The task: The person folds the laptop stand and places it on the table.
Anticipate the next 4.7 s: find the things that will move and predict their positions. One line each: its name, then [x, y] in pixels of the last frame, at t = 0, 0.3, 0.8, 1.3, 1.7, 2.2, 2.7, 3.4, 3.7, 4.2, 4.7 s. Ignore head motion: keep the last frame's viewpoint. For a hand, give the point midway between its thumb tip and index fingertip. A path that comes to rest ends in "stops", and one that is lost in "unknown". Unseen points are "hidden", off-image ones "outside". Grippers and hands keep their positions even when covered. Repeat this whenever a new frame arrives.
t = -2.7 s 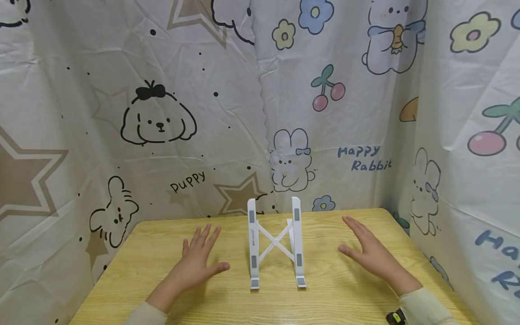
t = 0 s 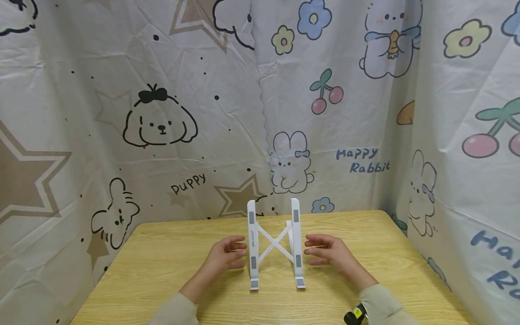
left hand: [245, 242] [249, 244] [251, 244] [252, 244] [252, 245] [255, 244] [259, 244] [266, 244] [268, 243] stops
right hand: [306, 240] [304, 241] [300, 243] [299, 242] [299, 243] [297, 243] [296, 243] [291, 243] [289, 244] [285, 244] [285, 243]

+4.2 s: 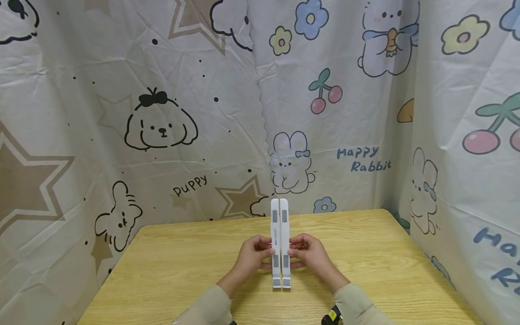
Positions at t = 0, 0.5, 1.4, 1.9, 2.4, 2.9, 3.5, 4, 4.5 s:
white folding laptop stand: [280, 243] [280, 243] [280, 243] [282, 243] [289, 242] [289, 242] [293, 243] [293, 242] [299, 247]
left hand: [273, 243] [274, 244] [277, 273] [275, 273] [278, 268] [283, 273] [280, 268] [284, 271] [278, 267]
right hand: [287, 244] [286, 243] [280, 200] [282, 202] [294, 203] [290, 204] [300, 207] [299, 205] [305, 212]

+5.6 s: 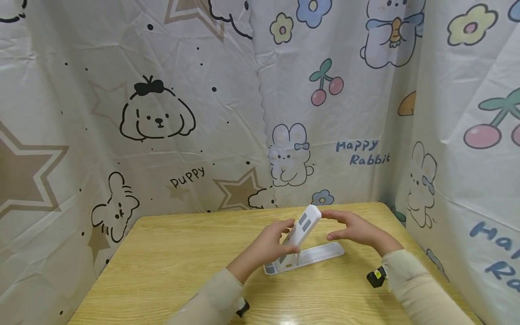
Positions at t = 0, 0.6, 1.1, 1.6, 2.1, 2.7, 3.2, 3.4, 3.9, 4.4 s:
white folding laptop stand: [299, 244] [299, 248] [299, 248] [298, 246] [299, 248] [299, 248] [299, 248] [298, 249] [292, 249] [285, 252]
left hand: [297, 232] [313, 212] [312, 214] [310, 212] [309, 212] [305, 211] [305, 210] [304, 211] [297, 215] [292, 217]
right hand: [319, 223] [328, 241] [330, 248] [333, 258] [334, 257] [328, 260] [328, 260] [326, 262] [314, 267] [301, 274]

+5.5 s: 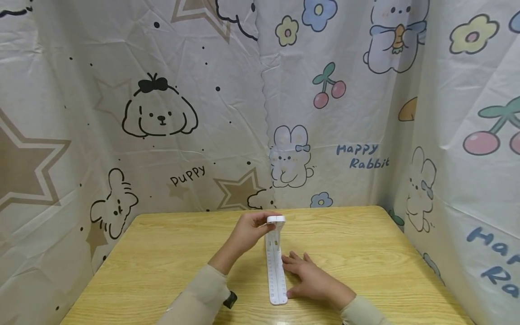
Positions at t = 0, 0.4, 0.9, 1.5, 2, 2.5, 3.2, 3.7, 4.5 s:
left hand: [277, 220] [277, 220] [275, 221] [264, 228] [265, 237] [269, 246] [269, 248] [269, 247] [268, 242]
right hand: [282, 276] [281, 275] [282, 276] [284, 251] [279, 244] [277, 246] [278, 247] [279, 245] [277, 241]

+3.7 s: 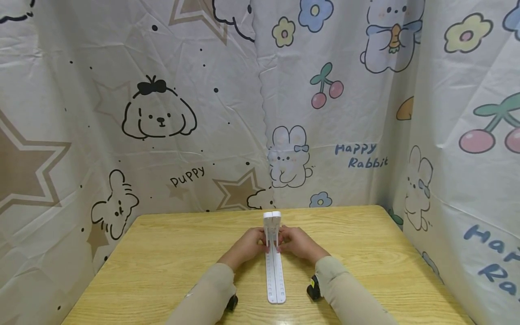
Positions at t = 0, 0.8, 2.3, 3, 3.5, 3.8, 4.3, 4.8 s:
left hand: [268, 246] [267, 241] [268, 232] [267, 234] [269, 240] [269, 242] stops
right hand: [278, 244] [276, 241] [274, 232] [274, 232] [274, 239] [274, 241] [275, 244] [275, 247]

